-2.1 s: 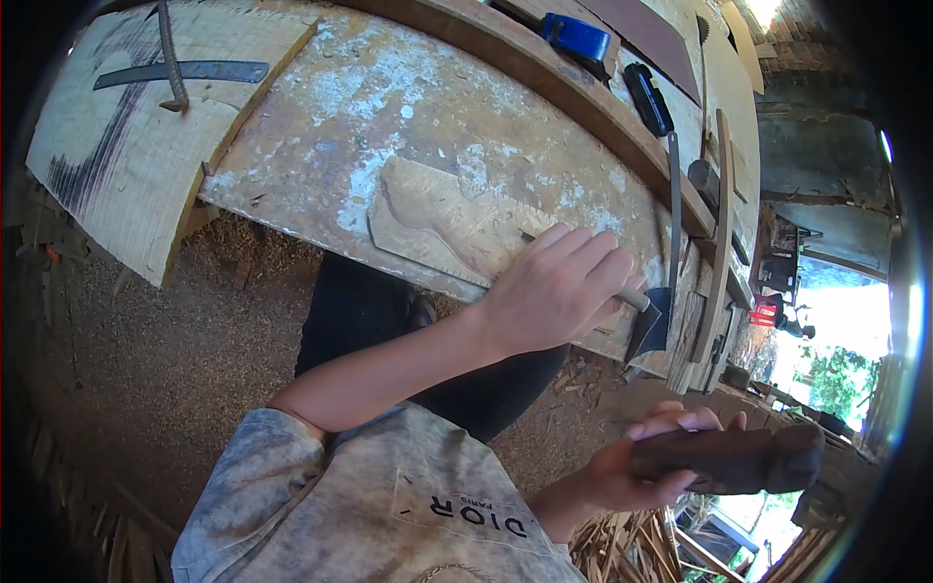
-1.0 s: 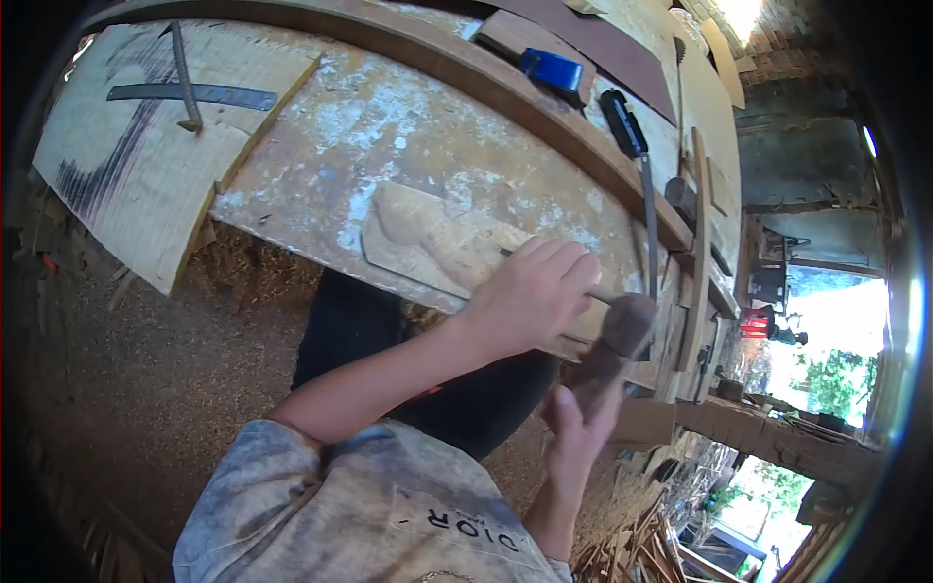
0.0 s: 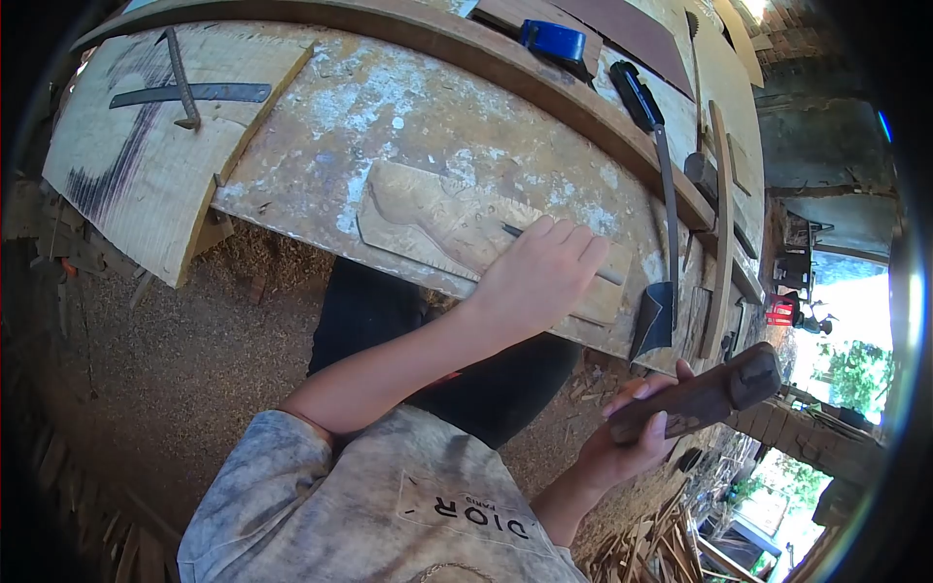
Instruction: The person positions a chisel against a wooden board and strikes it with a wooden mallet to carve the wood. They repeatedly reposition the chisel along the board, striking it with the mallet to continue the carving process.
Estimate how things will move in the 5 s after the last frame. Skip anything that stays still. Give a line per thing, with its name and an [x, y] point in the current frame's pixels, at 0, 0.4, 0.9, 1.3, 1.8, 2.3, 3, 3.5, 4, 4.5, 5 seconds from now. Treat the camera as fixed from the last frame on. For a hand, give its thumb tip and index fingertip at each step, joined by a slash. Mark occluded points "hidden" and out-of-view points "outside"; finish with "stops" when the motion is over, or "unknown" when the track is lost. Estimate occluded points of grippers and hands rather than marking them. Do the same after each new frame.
small metal chisel: [606, 274] [610, 271] [609, 271] [596, 266] [525, 232] [595, 270] [606, 277] [599, 274] [601, 268] [605, 263] [605, 261]
dark wooden mallet: [697, 399] [708, 410] [671, 369] [626, 331] [602, 330] [646, 358] [662, 370] [724, 447] [649, 333] [641, 334] [635, 339]
right hand: [663, 414]/[680, 361] [673, 425]/[694, 369] [613, 381]/[652, 340] [583, 363]/[618, 326] [570, 369]/[610, 327] [607, 369]/[626, 338] [638, 389]/[662, 344] [693, 475]/[739, 404] [615, 376]/[664, 326] [601, 362]/[629, 328] [626, 371]/[620, 325]

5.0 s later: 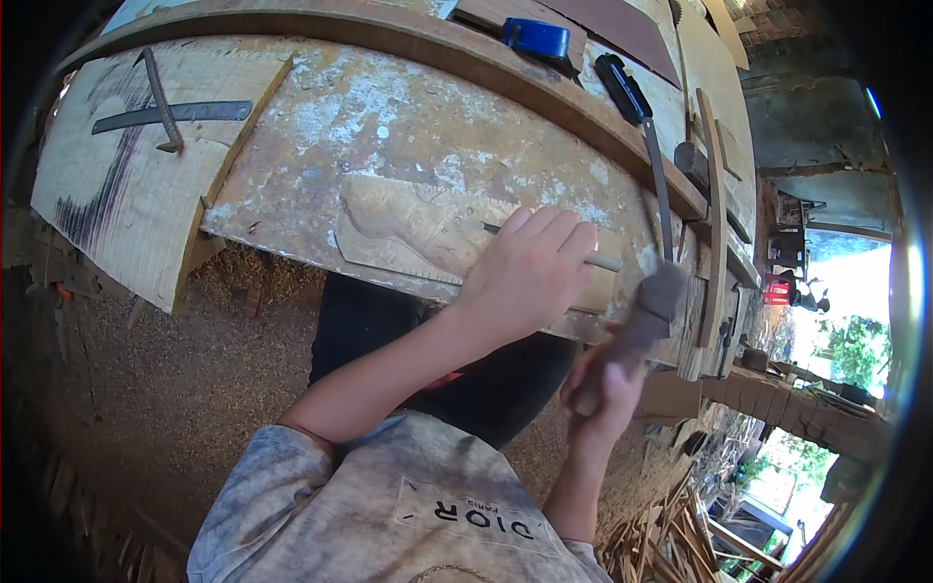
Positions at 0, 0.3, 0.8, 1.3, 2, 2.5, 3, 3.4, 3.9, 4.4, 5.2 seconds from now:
small metal chisel: [599, 261] [597, 257] [588, 254] [589, 284] [570, 275] [562, 277] [557, 267] [563, 288] [561, 278] [559, 277] [557, 257]
dark wooden mallet: [633, 337] [644, 338] [605, 330] [626, 336] [613, 371] [606, 403] [588, 361] [601, 362] [589, 357] [586, 354] [638, 380]
left hand: [583, 271]/[579, 247] [579, 271]/[578, 245] [569, 265]/[567, 244] [571, 292]/[567, 272] [556, 285]/[547, 261] [545, 286]/[539, 261] [541, 279]/[537, 252] [546, 291]/[545, 268] [544, 285]/[537, 265] [543, 284]/[534, 261] [541, 268]/[530, 246]
right hand: [625, 370]/[617, 323] [618, 360]/[607, 317] [612, 348]/[586, 311] [620, 359]/[600, 312] [582, 409]/[599, 344] [543, 391]/[559, 342] [566, 389]/[561, 338] [583, 385]/[572, 339] [568, 381]/[559, 335] [560, 380]/[556, 331] [570, 390]/[590, 327]

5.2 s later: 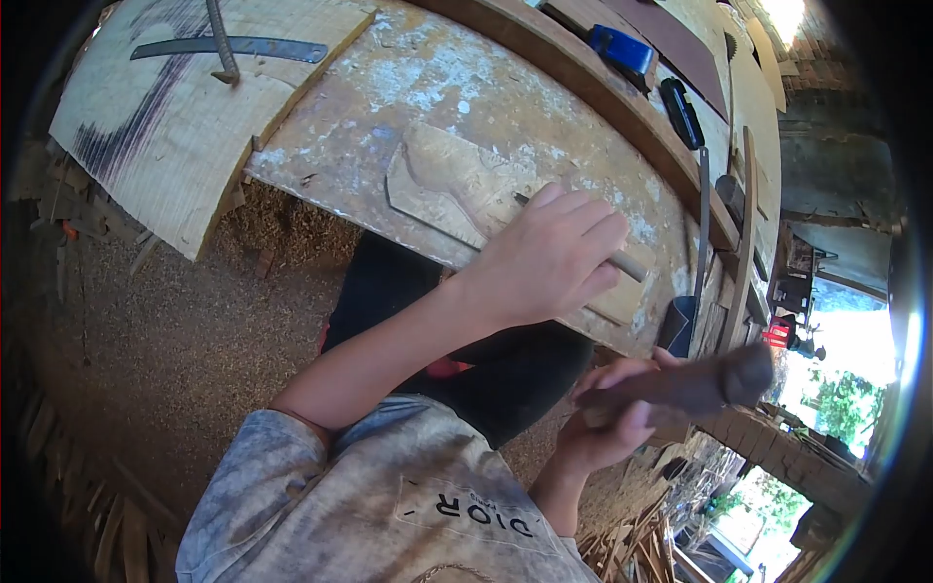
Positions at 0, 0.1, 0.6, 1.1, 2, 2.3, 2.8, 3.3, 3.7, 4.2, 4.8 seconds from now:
small metal chisel: [624, 264] [625, 264] [622, 262] [619, 248] [610, 243] [608, 244] [606, 242] [628, 262] [392, 90] [499, 167] [510, 160]
dark wooden mallet: [681, 391] [655, 361] [619, 339] [661, 364] [657, 379] [620, 328] [639, 333] [626, 328] [621, 329] [621, 333] [630, 346]
left hand: [607, 272]/[602, 249] [607, 272]/[604, 249] [603, 273]/[601, 246] [599, 259]/[601, 233] [584, 240]/[607, 198] [580, 239]/[605, 195] [583, 244]/[604, 199] [600, 268]/[620, 236] [471, 98]/[488, 71] [506, 186]/[499, 153] [531, 195]/[503, 154]
right hand: [624, 393]/[639, 335] [617, 386]/[628, 330] [611, 375]/[608, 326] [650, 380]/[640, 329] [631, 390]/[628, 334] [621, 350]/[591, 312] [635, 349]/[602, 308] [629, 349]/[599, 309] [625, 349]/[598, 311] [621, 352]/[595, 314] [617, 366]/[607, 328]

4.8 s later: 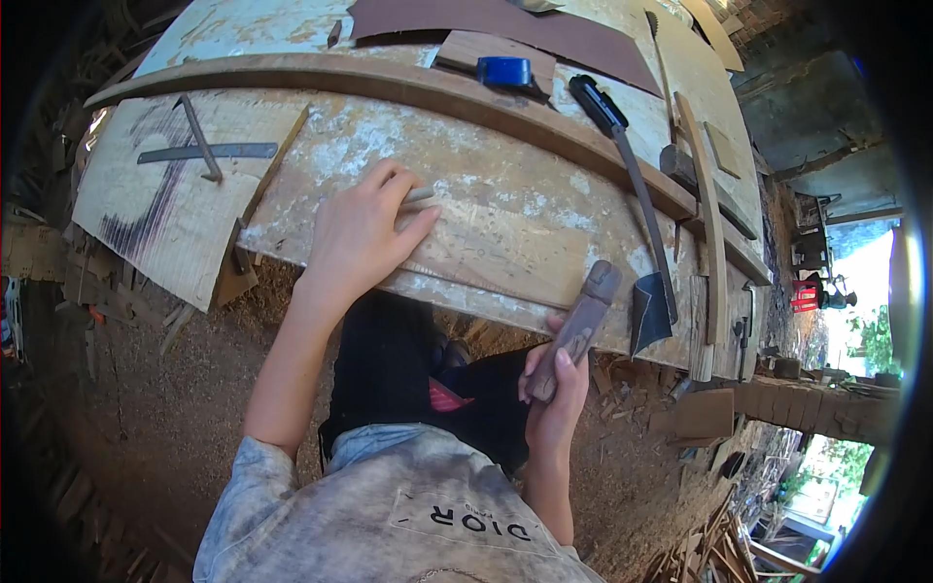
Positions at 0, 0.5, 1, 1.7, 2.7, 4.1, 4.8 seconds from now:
small metal chisel: [414, 195] [464, 211] [443, 209] [384, 216] [562, 253] [566, 281] [555, 290]
dark wooden mallet: [576, 329] [595, 275] [612, 304] [609, 334] [628, 367] [613, 343] [603, 341]
left hand: [435, 217]/[411, 192] [473, 231]/[463, 208] [440, 210]/[447, 184] [410, 204]/[388, 174] [555, 257]/[554, 238] [579, 266]/[558, 261] [571, 265]/[551, 265]
right hand: [561, 349]/[554, 319] [568, 313]/[588, 279] [589, 345]/[601, 302] [588, 360]/[591, 328] [610, 386]/[610, 343] [594, 366]/[595, 328] [578, 361]/[589, 325]

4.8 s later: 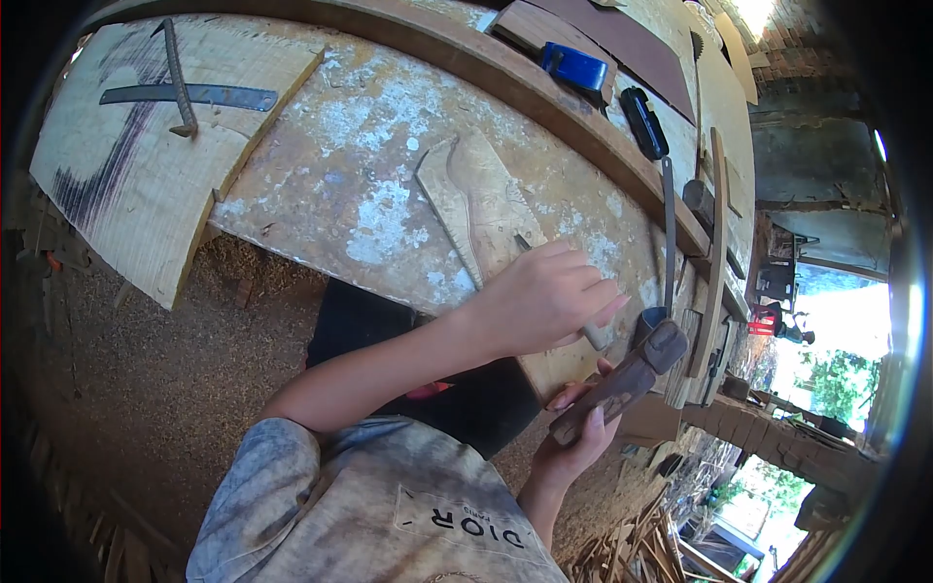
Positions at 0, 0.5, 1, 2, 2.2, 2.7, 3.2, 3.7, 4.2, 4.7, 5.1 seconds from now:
small metal chisel: [590, 332] [589, 335] [586, 331] [540, 336] stops
dark wooden mallet: [621, 385] [620, 384] [618, 384] [536, 414] [524, 454] [554, 387] [531, 464] [553, 383] [536, 465] [554, 440] [560, 388]
light carved wooden board: [500, 246] [499, 247] [498, 246] [571, 280] stops
left hand: [612, 310]/[591, 306] [608, 311]/[592, 306] [615, 301]/[582, 305] [591, 310]/[558, 313] stops
right hand: [601, 407]/[604, 361] [601, 408]/[603, 362] [592, 410]/[604, 367] [544, 424]/[595, 383] [542, 440]/[587, 402] [556, 415]/[589, 387] [549, 430]/[589, 405] [562, 407]/[596, 376] [558, 437]/[592, 415] [564, 414]/[604, 392] [564, 404]/[607, 386]

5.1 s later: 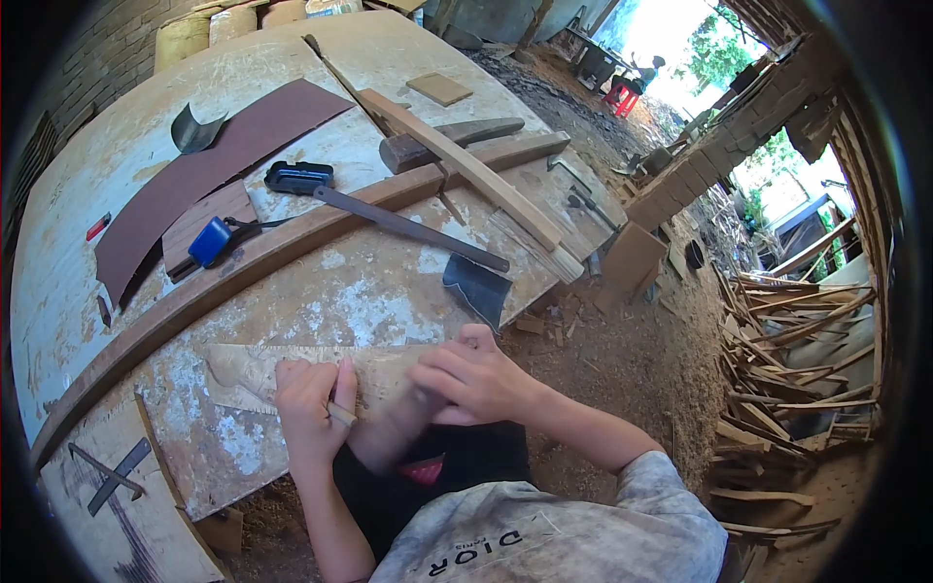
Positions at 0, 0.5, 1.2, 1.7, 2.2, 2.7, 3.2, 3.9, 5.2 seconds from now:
small metal chisel: [338, 412] [339, 409] [345, 417] [301, 462] [295, 435] [294, 426] [201, 409] [199, 425] [432, 409]
dark wooden mallet: [397, 423] [406, 441] [440, 369] [439, 371] [441, 372] [408, 386] [451, 389] [471, 359] [519, 334]
light carved wooden board: [328, 359] [328, 359] [275, 377] [305, 384] [316, 384] [332, 379] [329, 378] [340, 371] [327, 367]
left hand: [347, 364]/[334, 394] [345, 362]/[333, 391] [345, 383]/[330, 372] [294, 416]/[278, 396] [287, 405]/[272, 373] [290, 397]/[275, 366] [200, 385]/[182, 367] [199, 388]/[198, 374] [425, 395]/[415, 380]
right hand: [431, 418]/[415, 390] [424, 430]/[411, 386] [414, 418]/[414, 369] [412, 417]/[413, 370] [415, 417]/[413, 373] [408, 423]/[409, 373] [442, 430]/[437, 403] [459, 401]/[445, 378] [506, 365]/[480, 341]

